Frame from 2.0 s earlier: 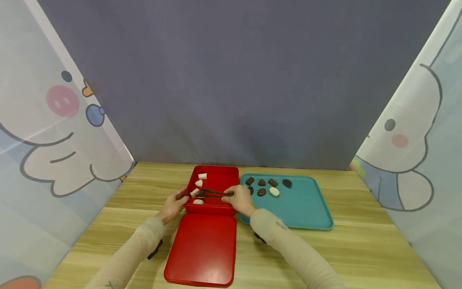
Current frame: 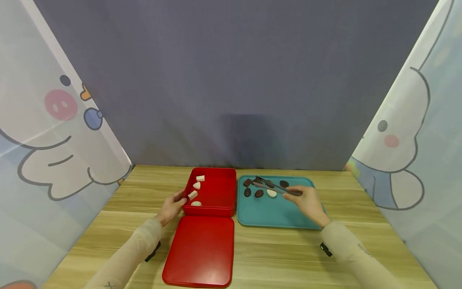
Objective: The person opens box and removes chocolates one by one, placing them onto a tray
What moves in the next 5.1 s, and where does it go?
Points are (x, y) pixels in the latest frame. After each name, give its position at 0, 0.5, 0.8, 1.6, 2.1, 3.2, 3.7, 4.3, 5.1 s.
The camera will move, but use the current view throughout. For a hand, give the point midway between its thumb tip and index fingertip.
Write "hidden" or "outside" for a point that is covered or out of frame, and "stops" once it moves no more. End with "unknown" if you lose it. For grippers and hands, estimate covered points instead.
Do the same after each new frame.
metal tongs: (276, 188) (290, 190) (297, 192) (302, 196) (302, 197) (302, 197) (298, 192) (271, 185) (241, 190)
dark heart-shaped chocolate: (258, 181) (272, 182) (280, 184) (284, 190) stops
right hand: (286, 195) (301, 197) (308, 200) (314, 206) (315, 207) (315, 206) (308, 199) (282, 193) (250, 197)

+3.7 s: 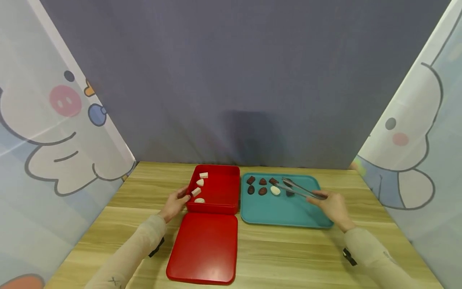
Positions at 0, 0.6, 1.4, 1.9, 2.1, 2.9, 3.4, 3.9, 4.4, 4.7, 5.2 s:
metal tongs: (302, 190) (275, 184) (245, 188) (232, 190) (226, 192) (217, 199) (217, 199) (216, 199) (216, 197) (218, 196) (225, 193)
white oval chocolate: (199, 201) (199, 201) (199, 201) (199, 201) (199, 201) (199, 201) (199, 201) (199, 200) (200, 198) (201, 197) (207, 193)
right hand: (312, 198) (286, 191) (253, 195) (240, 197) (235, 198) (223, 203) (221, 202) (222, 202) (222, 202) (225, 201) (233, 198)

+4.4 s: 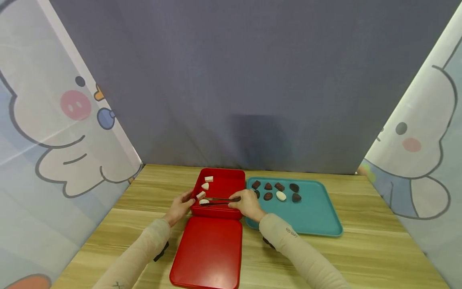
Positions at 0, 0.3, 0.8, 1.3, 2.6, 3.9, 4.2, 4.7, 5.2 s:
metal tongs: (220, 201) (222, 200) (230, 197) (237, 194) (265, 194) (279, 205) stops
white oval chocolate: (204, 201) (205, 200) (211, 197) (218, 193) (243, 189) (257, 201) (257, 203) stops
right hand: (227, 206) (229, 205) (237, 203) (245, 201) (275, 202) (290, 213) (289, 215) stops

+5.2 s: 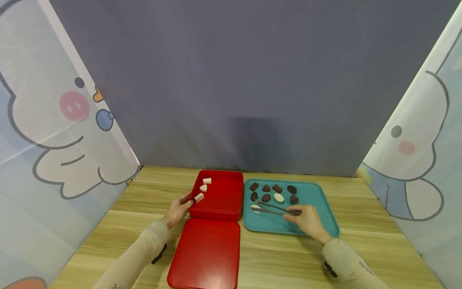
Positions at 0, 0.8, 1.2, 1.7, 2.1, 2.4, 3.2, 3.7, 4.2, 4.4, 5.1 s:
metal tongs: (275, 210) (265, 194) (248, 191) (232, 194) (224, 195) (220, 196) (215, 196) (214, 196) (214, 196) (215, 196) (219, 194)
right hand: (286, 218) (275, 203) (257, 200) (240, 201) (231, 201) (226, 201) (220, 199) (219, 201) (219, 201) (219, 201) (225, 200)

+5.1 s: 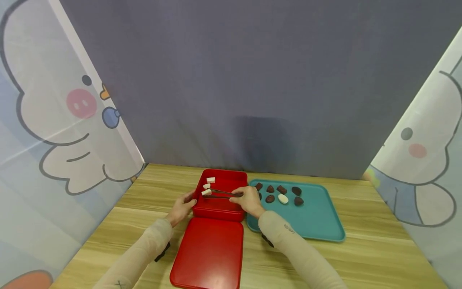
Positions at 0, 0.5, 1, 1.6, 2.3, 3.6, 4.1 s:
metal tongs: (223, 194) (230, 194) (242, 192) (257, 193) (277, 200) (294, 211) (295, 214)
white rectangular chocolate: (206, 192) (212, 190) (223, 188) (236, 187) (253, 191) (271, 201) (272, 205)
right hand: (229, 200) (236, 199) (250, 200) (266, 202) (285, 209) (304, 220) (306, 223)

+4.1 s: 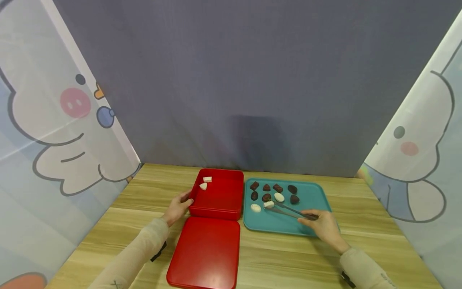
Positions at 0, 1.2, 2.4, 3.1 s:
metal tongs: (291, 212) (291, 213) (261, 191) (239, 188)
right hand: (302, 221) (302, 222) (271, 198) (247, 195)

